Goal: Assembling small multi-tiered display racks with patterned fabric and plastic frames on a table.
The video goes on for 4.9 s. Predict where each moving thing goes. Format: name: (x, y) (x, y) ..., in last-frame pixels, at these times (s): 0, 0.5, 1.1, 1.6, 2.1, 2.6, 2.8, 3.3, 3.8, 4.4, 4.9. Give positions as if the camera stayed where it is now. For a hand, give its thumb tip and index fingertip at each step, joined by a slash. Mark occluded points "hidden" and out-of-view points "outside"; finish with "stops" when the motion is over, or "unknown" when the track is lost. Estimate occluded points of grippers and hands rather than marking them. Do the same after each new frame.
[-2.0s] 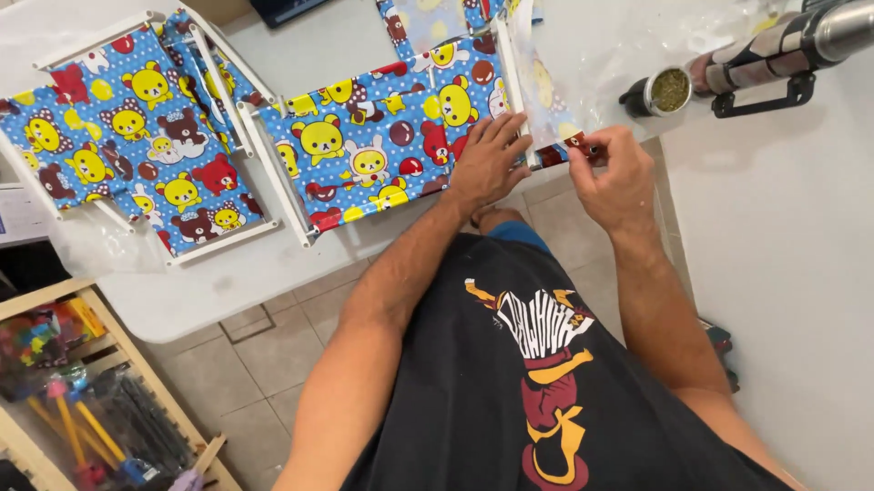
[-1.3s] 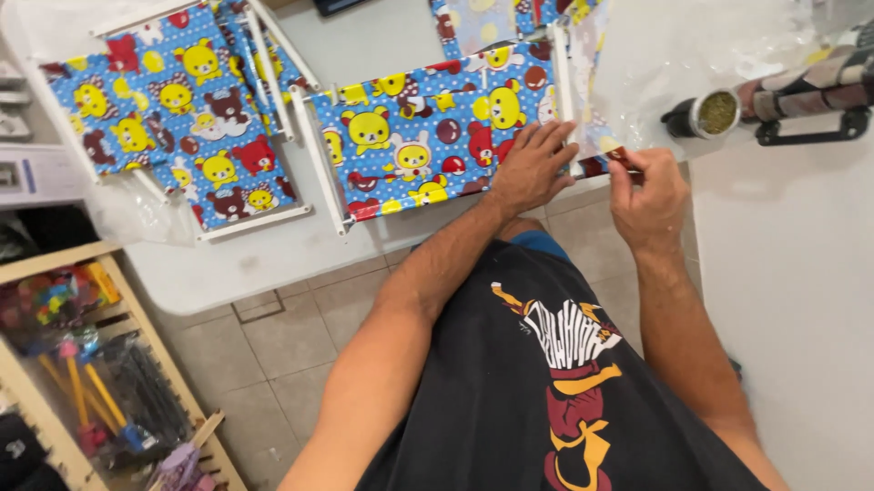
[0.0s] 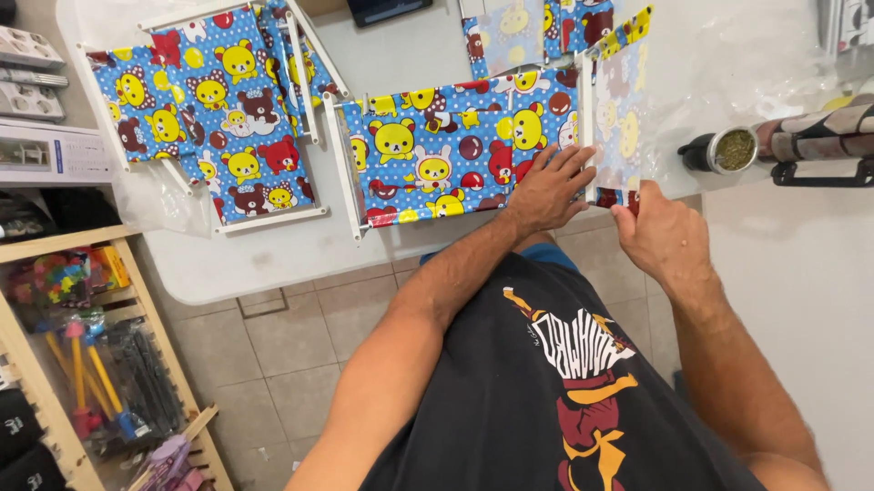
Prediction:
small fabric side panel with metal rods: (427, 157) (427, 157) (427, 157) (427, 157) (427, 157) (454, 147) (459, 152) (435, 157) (430, 245) (383, 244) (376, 245)
left hand: (586, 205)/(594, 170) (584, 203)/(591, 171) (586, 172)/(588, 150) (611, 34)/(613, 39) (603, 38)/(607, 37) (422, 176)/(413, 157) (408, 186)/(395, 166) (383, 150)/(369, 110) (361, 256)/(350, 192) (324, 265)/(302, 211) (312, 265)/(288, 216)
right hand: (615, 207)/(644, 199) (624, 194)/(662, 160) (625, 201)/(633, 205) (603, 200)/(607, 227) (596, 204)/(608, 227) (535, 226)/(536, 190) (522, 178)/(532, 138) (509, 154)/(526, 109) (516, 223)/(513, 170) (466, 191)/(455, 147) (460, 199)/(447, 158)

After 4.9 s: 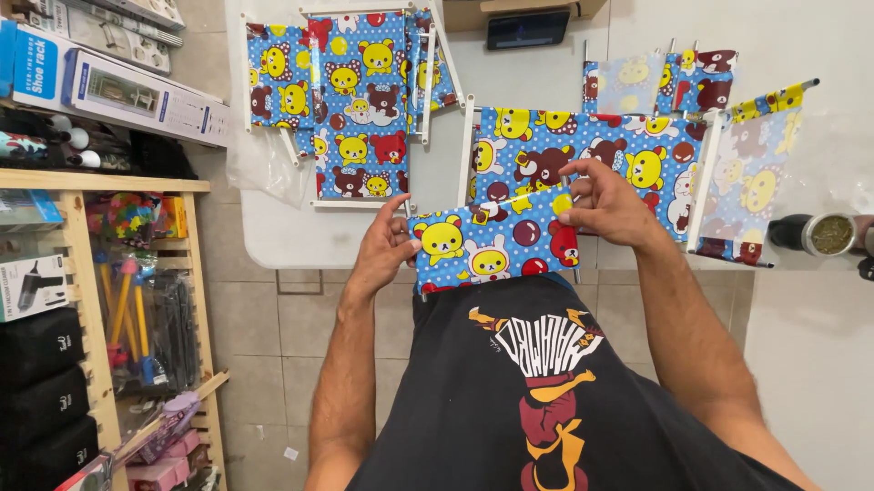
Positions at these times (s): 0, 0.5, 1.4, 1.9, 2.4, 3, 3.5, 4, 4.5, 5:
small fabric side panel with metal rods: (494, 241) (534, 223) (555, 239) (555, 218) (505, 163) (494, 159) (495, 158) (493, 157) (491, 160) (465, 159)
left hand: (417, 247)/(407, 197) (462, 196)/(457, 149) (476, 219)/(469, 190) (482, 181)/(489, 157) (490, 69)/(503, 72) (508, 73)/(527, 74) (502, 69)/(521, 71) (496, 65)/(514, 67) (494, 70)/(510, 73) (447, 66)/(456, 79)
right hand: (569, 218)/(565, 177) (615, 215)/(623, 170) (626, 214)/(629, 171) (628, 230)/(620, 194) (539, 235)/(548, 229) (500, 229)/(516, 230) (491, 223)/(509, 225) (492, 219)/(511, 223) (490, 223)/(507, 226) (461, 224)/(477, 220)

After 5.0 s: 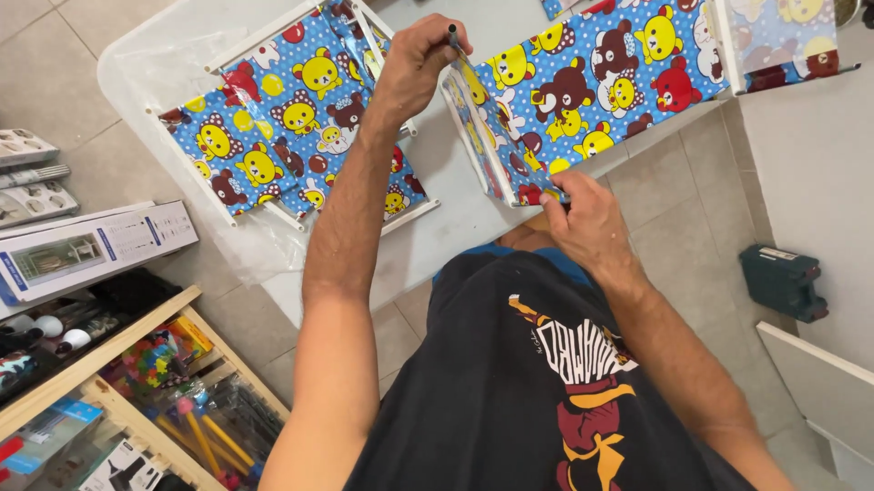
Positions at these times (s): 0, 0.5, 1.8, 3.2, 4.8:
bear-print fabric shelf with white ends: (317, 116) (317, 116) (317, 116) (316, 135) (715, 55)
left hand: (446, 44)/(466, 52) (451, 46)/(466, 55) (472, 23)/(490, 51) (433, 203)/(430, 201) (590, 256)/(586, 260)
right hand: (543, 197)/(552, 183) (533, 203)/(540, 190) (551, 204)/(525, 219) (585, 211)/(574, 200) unknown

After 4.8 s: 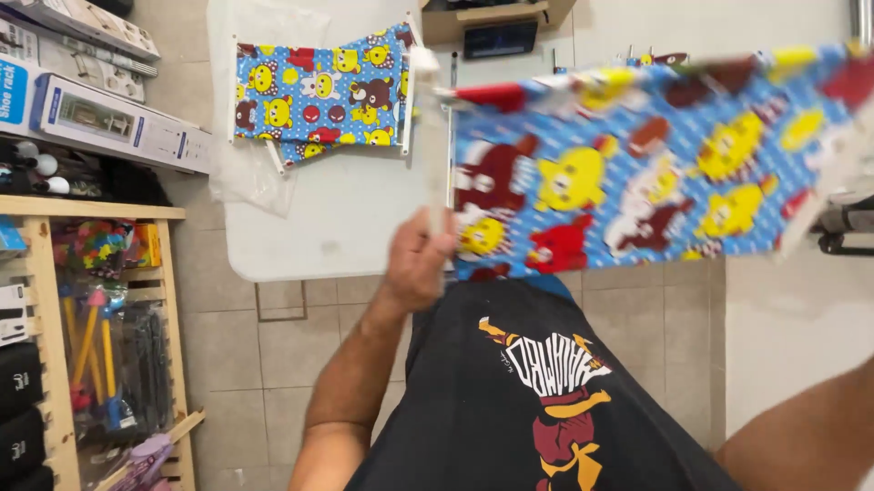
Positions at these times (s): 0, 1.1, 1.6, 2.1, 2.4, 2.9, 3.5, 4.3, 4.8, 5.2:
small fabric side panel with metal rods: (453, 138) (453, 138) (453, 138) (453, 138) (453, 138) (453, 138) (468, 165) (467, 155) (467, 161) (470, 164)
bear-print fabric shelf with white ends: (642, 170) (713, 214) (723, 228) (711, 209) (686, 174) (629, 120) (620, 98) (574, 108) (571, 113) (596, 105)
left hand: (448, 235)/(449, 244) (556, 227)/(551, 244) (560, 229)/(553, 247) (550, 218)/(543, 239) (538, 206)/(531, 221) (518, 197)/(523, 215) (459, 76)/(480, 59) (471, 56)/(491, 60) (477, 57)/(495, 57) (481, 60)/(498, 62)

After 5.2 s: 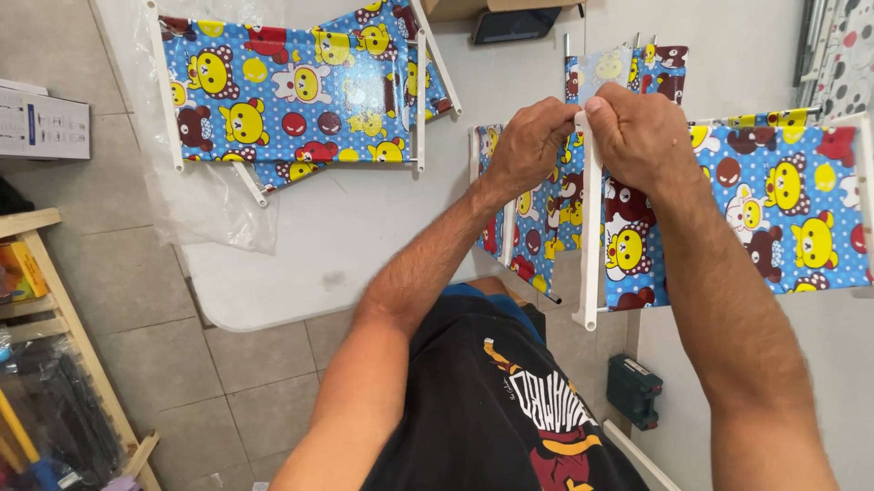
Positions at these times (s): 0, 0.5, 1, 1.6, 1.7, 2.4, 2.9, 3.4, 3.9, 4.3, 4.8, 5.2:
small fabric side panel with metal rods: (535, 221) (535, 221) (536, 222) (541, 191) (544, 196) stops
bear-print fabric shelf with white ends: (731, 215) (709, 214) (698, 214) stops
left hand: (574, 123)/(583, 118) (575, 121)/(588, 112) (571, 125)/(590, 114) (559, 308)/(574, 286) (561, 326)/(578, 298) (571, 332)/(557, 309) (566, 322)/(558, 304) (563, 321)/(558, 301) (564, 320)/(557, 300) (564, 321)/(557, 300) (565, 320)/(556, 302) (559, 309)/(559, 304)
right hand: (595, 96)/(605, 123) (597, 101)/(609, 136) (594, 104)/(602, 139) (591, 316)/(598, 326) (573, 346)/(581, 357) (588, 301)/(573, 295) (592, 297)/(576, 292) (591, 298)/(577, 296) (582, 309)/(578, 288) (566, 315)/(577, 302) (562, 314)/(566, 306) (565, 317)/(569, 313)

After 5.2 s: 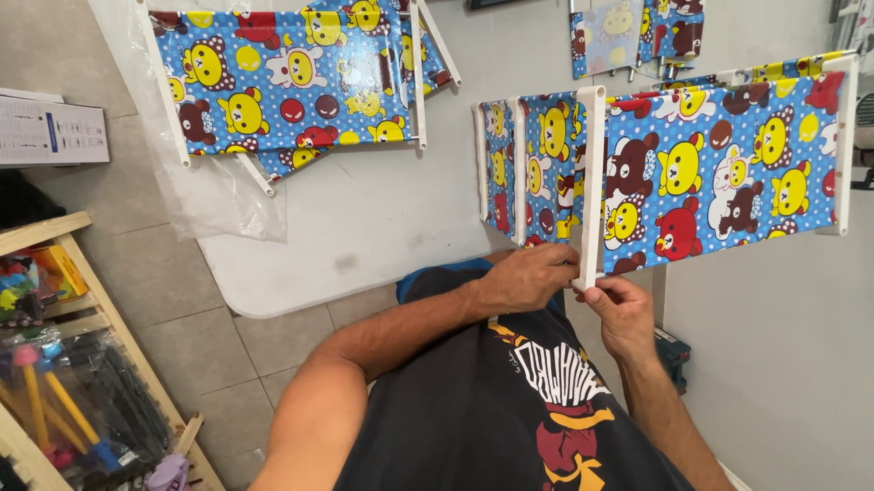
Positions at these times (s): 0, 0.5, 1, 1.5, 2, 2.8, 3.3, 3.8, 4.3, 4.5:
partly assembled bear-print fabric rack: (526, 170) (526, 170) (526, 170) (526, 170) (526, 170) (526, 170) (526, 170) (529, 164) (658, 170) (623, 183)
small fabric side panel with metal rods: (785, 67) (785, 67) (785, 67) (785, 67) (785, 67) (785, 67) (785, 67) (785, 67) (772, 64) (752, 65)
bear-print fabric shelf with white ends: (720, 170) (719, 170) (722, 169) (723, 162) (721, 166) (704, 172) (710, 168) (722, 172) (700, 162) (712, 170)
left hand: (576, 280)/(577, 275) (578, 280)/(578, 275) (580, 281)/(580, 272) (582, 277)/(576, 276) (581, 281)/(587, 270) (577, 278)/(569, 274) (585, 304)/(575, 277) (569, 272)/(561, 269) (537, 263)/(538, 257) (527, 272)/(513, 264)
right hand: (582, 288)/(588, 284) (589, 288)/(593, 283) (597, 287)/(600, 279) (598, 283)/(600, 275) (597, 285)/(598, 273) (586, 283)/(588, 262) (592, 281)/(593, 257) (598, 290)/(588, 268) (749, 233)/(754, 223) (758, 155)/(748, 153)

